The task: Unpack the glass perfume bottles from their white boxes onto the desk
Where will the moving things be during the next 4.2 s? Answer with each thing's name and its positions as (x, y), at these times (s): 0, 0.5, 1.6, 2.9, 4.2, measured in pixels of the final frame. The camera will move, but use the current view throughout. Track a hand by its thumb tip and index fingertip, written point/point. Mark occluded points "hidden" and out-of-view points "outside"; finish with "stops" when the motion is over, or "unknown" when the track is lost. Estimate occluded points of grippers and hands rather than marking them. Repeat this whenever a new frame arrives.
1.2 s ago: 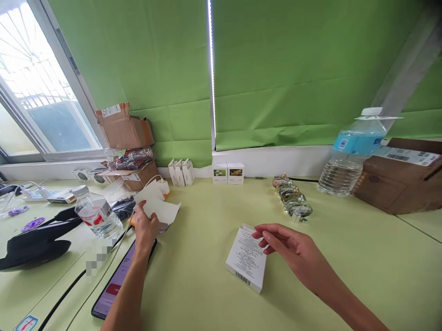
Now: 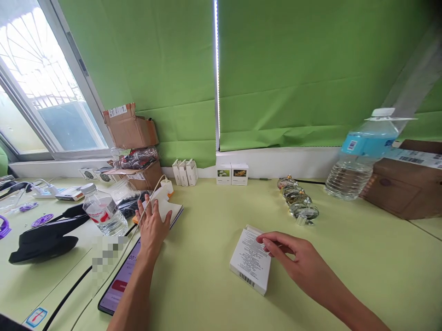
white perfume box with printed text: (251, 260) (251, 260) (229, 231) hidden (199, 172)
left hand: (170, 211)/(158, 200) (186, 217)/(180, 206) (234, 238)/(228, 232) (208, 218)/(205, 231) (211, 225)/(208, 237)
right hand: (265, 241)/(257, 241) (265, 244)/(258, 247) (251, 261)/(248, 231) unknown

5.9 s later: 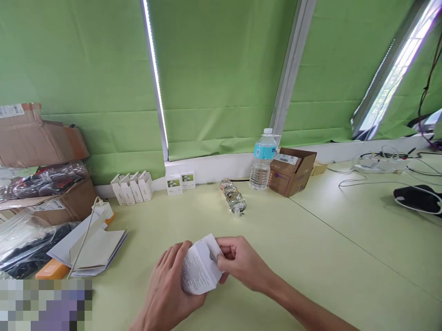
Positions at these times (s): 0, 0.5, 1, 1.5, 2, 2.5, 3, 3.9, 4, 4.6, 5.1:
white perfume box with yellow picture: (202, 266) (200, 254) (194, 253) (194, 254) (195, 255) (195, 256) (199, 253) (205, 256) stops
gold bottle cap: hidden hidden (194, 243) (194, 245) (194, 246) (196, 252) (202, 252) hidden hidden hidden hidden
left hand: (199, 280)/(196, 248) (196, 266)/(184, 239) (191, 260)/(173, 240) (189, 265)/(194, 246) (189, 264)/(177, 255) (190, 267)/(176, 247) (189, 266)/(189, 257) (186, 266)/(193, 252) stops
right hand: (217, 262)/(206, 261) (216, 241)/(215, 237) (212, 258)/(204, 240) (211, 286)/(196, 259) (218, 248)/(209, 246) (219, 258)/(210, 259) (219, 248)/(212, 253) (210, 262)/(203, 260) (209, 260)/(203, 259) (211, 263)/(203, 261) (211, 256)/(203, 257)

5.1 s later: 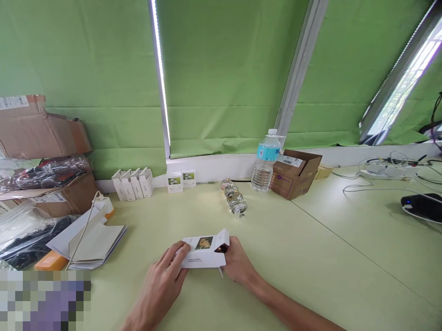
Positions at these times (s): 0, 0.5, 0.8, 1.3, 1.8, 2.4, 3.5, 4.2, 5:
white perfume box with yellow picture: (203, 253) (200, 250) (198, 247) (195, 244) (192, 242) (181, 258) (177, 250) (186, 215) (188, 216)
glass perfume bottle: hidden (214, 248) (214, 245) (216, 241) (218, 240) (204, 257) (215, 243) (223, 246) (215, 258)
gold bottle cap: hidden (221, 248) (222, 245) (226, 241) (228, 240) (214, 256) (237, 234) (238, 238) (232, 246)
left hand: (183, 264)/(191, 249) (181, 260)/(188, 245) (180, 258)/(186, 243) (176, 253)/(180, 239) (175, 252)/(177, 236) (196, 266)/(200, 246) (181, 257)/(186, 240) (188, 216)/(182, 210) (219, 264)/(221, 252)
right hand: (209, 256)/(201, 257) (213, 254)/(210, 257) (214, 250)/(213, 251) (219, 247)/(217, 248) (222, 245)/(223, 247) (211, 262)/(210, 263) (231, 239)/(234, 242) (236, 243)/(245, 246) (230, 249)/(237, 253)

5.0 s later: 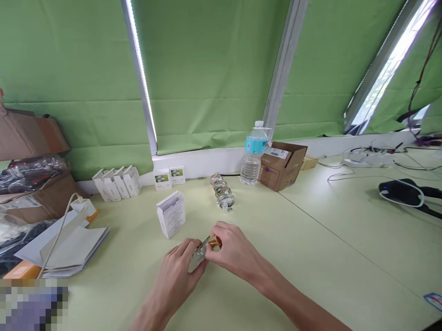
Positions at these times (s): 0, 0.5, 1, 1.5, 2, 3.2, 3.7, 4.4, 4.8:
glass perfume bottle: (198, 255) (197, 251) (195, 248) (194, 242) (192, 242) (192, 242) (190, 243) (192, 237) (210, 215)
gold bottle cap: (215, 242) (212, 240) (211, 231) (213, 229) (208, 243) stops
left hand: (203, 260)/(205, 248) (201, 257)/(204, 247) (199, 253)/(201, 246) (190, 247)/(193, 237) (188, 246)/(192, 236) (188, 247)/(190, 238) (187, 247)/(190, 241) (187, 245)/(188, 233) (186, 239)/(184, 231)
right hand: (214, 244)/(220, 249) (208, 245)/(205, 237) (207, 237)/(204, 229) (213, 235)/(207, 230) (214, 246)/(207, 245) (206, 226)/(203, 225) (219, 246)/(222, 255) (202, 247)/(196, 229) (219, 222)/(216, 211)

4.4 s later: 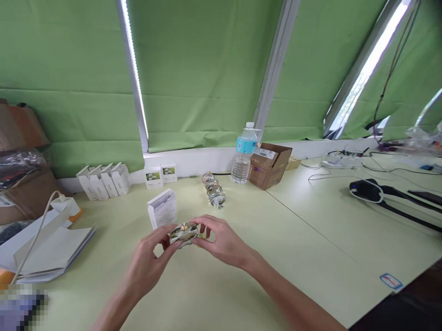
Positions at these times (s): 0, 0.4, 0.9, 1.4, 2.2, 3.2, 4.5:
glass perfume bottle: (184, 234) (202, 212) (222, 208) (219, 207) stops
gold bottle cap: (202, 235) (202, 235) (202, 235) (202, 235) (201, 238) hidden (217, 217)
small gold collar ring: (205, 240) (205, 240) (205, 240) (205, 240) (205, 240) (205, 240) (222, 213)
left hand: (179, 242)/(180, 230) (178, 236)/(175, 228) (181, 242)/(180, 243) (182, 245)/(180, 247) (181, 244)/(179, 246) (179, 244)/(178, 246) (161, 228)/(151, 232)
right hand: (194, 243)/(188, 226) (211, 219)/(207, 208) (229, 212)/(224, 207) (227, 210)/(222, 202) (199, 247)/(200, 239) (212, 232)/(213, 233) (224, 212)/(224, 217)

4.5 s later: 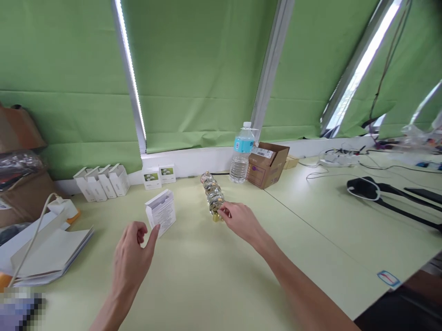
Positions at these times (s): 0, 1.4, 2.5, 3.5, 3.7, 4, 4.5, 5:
white perfume box with yellow picture: (161, 212) (183, 268) (163, 262) stops
white folded paper insert: hidden (197, 222) (181, 241) (163, 226) (122, 217) (47, 230) (37, 240) (42, 242)
left hand: (159, 229)/(149, 232) (178, 261)/(187, 257) (162, 236)/(166, 238) (158, 231)/(154, 212) (118, 231)/(114, 213) (55, 244)/(46, 227) (32, 254)/(19, 240) (47, 255)/(18, 235)
right hand: (222, 211)/(222, 216) (207, 216)/(206, 224) (206, 218)/(202, 222) (197, 224)/(191, 217) (197, 226)/(192, 213) (196, 227)/(190, 223) (194, 232)/(189, 232) (193, 234)/(188, 235)

